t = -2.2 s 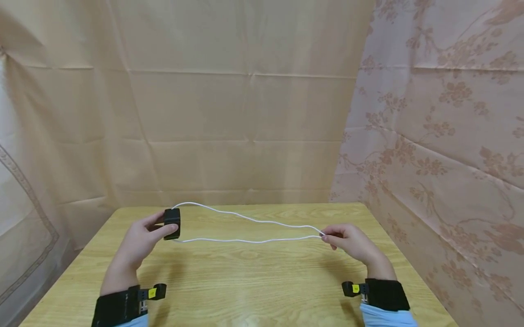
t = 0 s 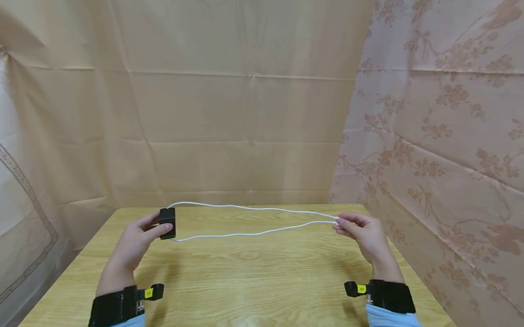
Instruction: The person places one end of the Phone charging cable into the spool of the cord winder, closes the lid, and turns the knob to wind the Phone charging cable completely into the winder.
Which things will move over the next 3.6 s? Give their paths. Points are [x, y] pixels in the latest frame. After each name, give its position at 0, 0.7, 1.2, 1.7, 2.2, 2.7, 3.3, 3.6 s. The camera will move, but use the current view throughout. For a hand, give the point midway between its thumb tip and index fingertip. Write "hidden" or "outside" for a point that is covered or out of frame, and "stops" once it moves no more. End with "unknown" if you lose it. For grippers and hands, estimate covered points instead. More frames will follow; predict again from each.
black cord winder: [168, 222] [170, 222] [189, 223] [198, 226] [194, 221] [200, 218] [221, 224] [231, 230]
white charging cable: [254, 209] [252, 207] [251, 234] [251, 248] [240, 245] [229, 273] [236, 265] [242, 262]
left hand: [168, 216] [171, 216] [193, 218] [203, 222] [198, 217] [205, 215] [226, 226] [236, 232]
right hand: [339, 219] [336, 221] [316, 235] [306, 246] [306, 235] [303, 224] [290, 223] [277, 231]

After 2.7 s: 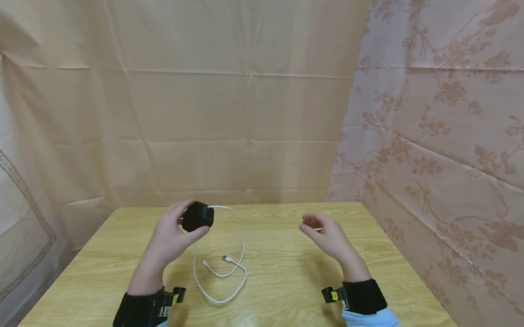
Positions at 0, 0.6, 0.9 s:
black cord winder: [198, 217] [219, 224] [229, 230]
white charging cable: [228, 272] [235, 264] [241, 261]
left hand: [203, 214] [225, 226] [235, 231]
right hand: [301, 223] [288, 222] [276, 230]

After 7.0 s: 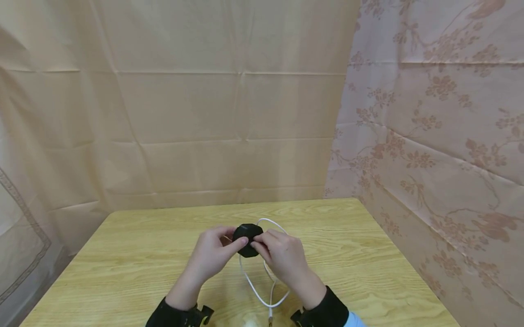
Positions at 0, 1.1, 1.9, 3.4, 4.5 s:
black cord winder: [248, 240] [250, 230] [230, 224] [248, 252] [250, 241]
white charging cable: [269, 277] [256, 269] [248, 261] [253, 289] [255, 277]
left hand: [246, 238] [249, 234] [229, 224] [246, 245] [250, 238]
right hand: [255, 244] [257, 241] [272, 225] [253, 253] [257, 244]

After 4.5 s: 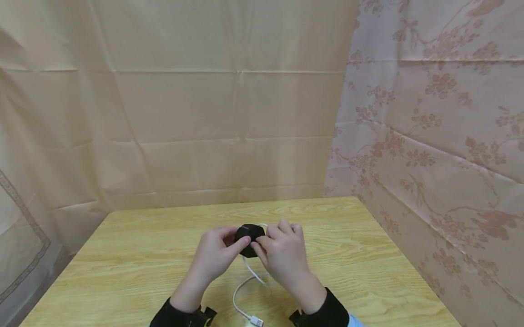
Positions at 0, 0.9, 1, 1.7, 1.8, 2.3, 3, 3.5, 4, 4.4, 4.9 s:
black cord winder: [250, 241] [255, 228] [256, 228] [244, 224] [242, 224] [239, 225] [245, 239] [248, 254] [249, 262] [251, 252] [252, 243]
white charging cable: [255, 276] [258, 254] [257, 253] [252, 248] [250, 248] [249, 250] [239, 268] [237, 278] [236, 283] [240, 271] [238, 258]
left hand: [250, 238] [254, 232] [255, 232] [243, 228] [240, 227] [235, 224] [239, 233] [245, 244] [248, 251] [248, 243] [250, 238]
right hand: [257, 243] [265, 241] [265, 240] [259, 233] [264, 230] [286, 219] [275, 229] [259, 248] [252, 262] [255, 254] [258, 247]

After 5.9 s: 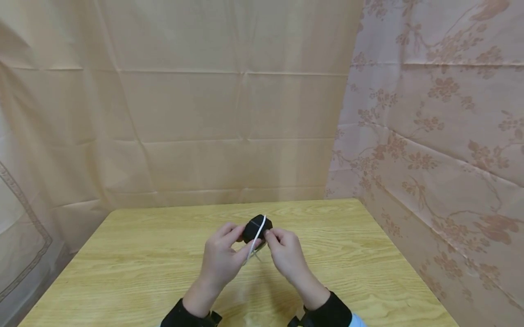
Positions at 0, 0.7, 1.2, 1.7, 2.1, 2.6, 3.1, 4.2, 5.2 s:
black cord winder: [257, 231] [251, 229] [243, 231] [247, 237] [252, 239] [256, 244] [258, 235] [253, 228] [251, 236]
white charging cable: [252, 248] [242, 250] [235, 255] [239, 261] [244, 263] [248, 265] [245, 254] [238, 248] [238, 260]
left hand: [256, 234] [248, 230] [239, 226] [240, 230] [244, 234] [253, 240] [257, 235] [249, 228] [243, 231]
right hand: [265, 238] [264, 232] [281, 222] [285, 222] [272, 234] [261, 248] [265, 242] [267, 232] [287, 226]

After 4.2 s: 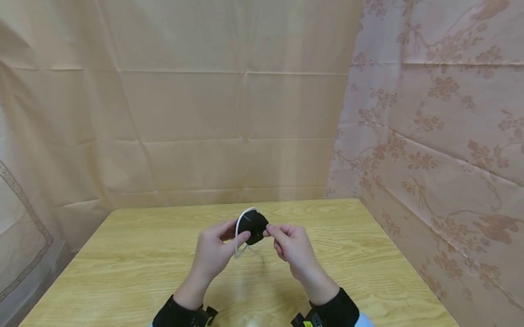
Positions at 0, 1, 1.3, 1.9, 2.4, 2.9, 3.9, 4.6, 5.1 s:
black cord winder: [253, 227] [251, 236] [252, 238] [252, 246] [252, 251] [254, 258] [255, 240] [255, 229] [247, 228]
white charging cable: [237, 247] [238, 259] [240, 261] [240, 264] [241, 266] [238, 267] [242, 252] [244, 246] [240, 249]
left hand: [248, 227] [243, 230] [245, 234] [247, 240] [250, 245] [252, 250] [254, 238] [252, 231] [245, 228]
right hand: [267, 232] [287, 226] [280, 231] [266, 242] [260, 252] [258, 258] [263, 245] [262, 237] [272, 226]

